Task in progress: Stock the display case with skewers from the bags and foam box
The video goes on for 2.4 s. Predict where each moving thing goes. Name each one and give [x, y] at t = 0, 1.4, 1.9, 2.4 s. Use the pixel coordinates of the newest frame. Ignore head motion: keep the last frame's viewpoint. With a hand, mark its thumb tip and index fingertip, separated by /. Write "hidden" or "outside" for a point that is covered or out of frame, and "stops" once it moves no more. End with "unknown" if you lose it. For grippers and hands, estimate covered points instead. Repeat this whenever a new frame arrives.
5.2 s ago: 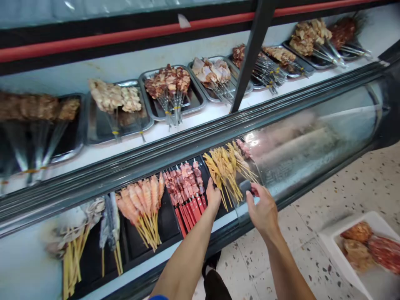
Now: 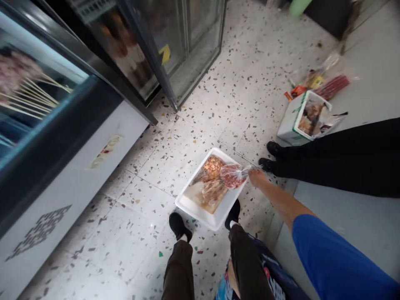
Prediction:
bagged bundle of red meat skewers: [233, 175] [228, 187] [233, 189] [229, 197]
right hand: [252, 176]/[249, 173] [250, 194]/[250, 193] [248, 196]/[248, 203] [251, 210]/[249, 212]

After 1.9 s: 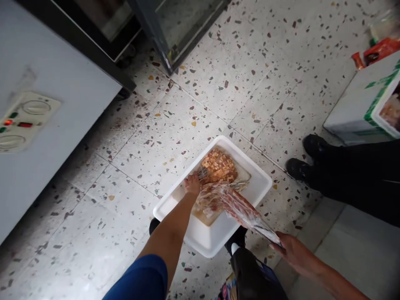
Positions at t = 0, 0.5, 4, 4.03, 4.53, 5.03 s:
bagged bundle of red meat skewers: [242, 211] [232, 219] [224, 166] [224, 165] [229, 160] [234, 159]
bundle of orange marinated meat skewers: [216, 166] [219, 166] [172, 261] [175, 260] [206, 211] [210, 204]
clear sauce-stained plastic bag: [217, 165] [220, 164] [177, 251] [180, 250] [207, 206] [210, 200]
left hand: [196, 181]/[196, 172] [206, 182]/[199, 177] outside outside [212, 244]/[208, 242] [220, 230]/[223, 230]
right hand: [271, 236]/[268, 245] [271, 255]/[266, 255] [250, 183]/[253, 182] [252, 179]/[254, 178] [255, 157]/[258, 152] [220, 217]/[218, 218]

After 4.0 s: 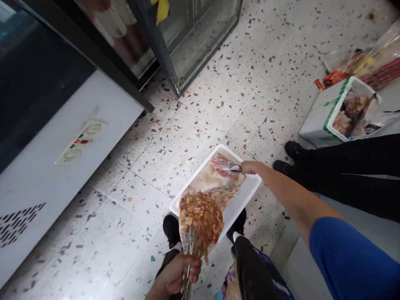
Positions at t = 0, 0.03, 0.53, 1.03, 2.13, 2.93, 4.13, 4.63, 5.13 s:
bagged bundle of red meat skewers: [225, 167] [225, 166] [229, 162] [232, 162] stops
bundle of orange marinated meat skewers: [199, 222] [201, 222] [215, 199] [216, 196] [219, 195] [218, 195] [217, 196] [219, 198] [220, 202]
clear sauce-stained plastic bag: [201, 218] [202, 218] [215, 195] [215, 194] [219, 194] [218, 194] [217, 196] [219, 196] [220, 195]
left hand: [198, 264]/[197, 259] [200, 263]/[199, 258] [221, 220]/[218, 220] [225, 216]/[227, 216] [227, 208]/[228, 209] [223, 211]/[225, 211] [224, 203]/[225, 197] [212, 212]/[212, 213] unknown
right hand: [245, 176]/[247, 175] [246, 174]/[247, 173] [247, 159]/[249, 155] [224, 206]/[222, 207] [227, 209]/[227, 210] unknown

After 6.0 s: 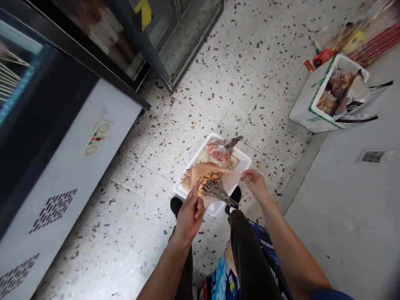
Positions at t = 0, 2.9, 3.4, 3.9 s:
bundle of orange marinated meat skewers: [211, 184] [209, 165] [211, 165] [220, 173]
clear sauce-stained plastic bag: [211, 175] [206, 161] [207, 159] [209, 170]
left hand: [198, 192]/[199, 183] [210, 187]/[209, 189] [211, 181]/[210, 181] [205, 182]/[208, 185]

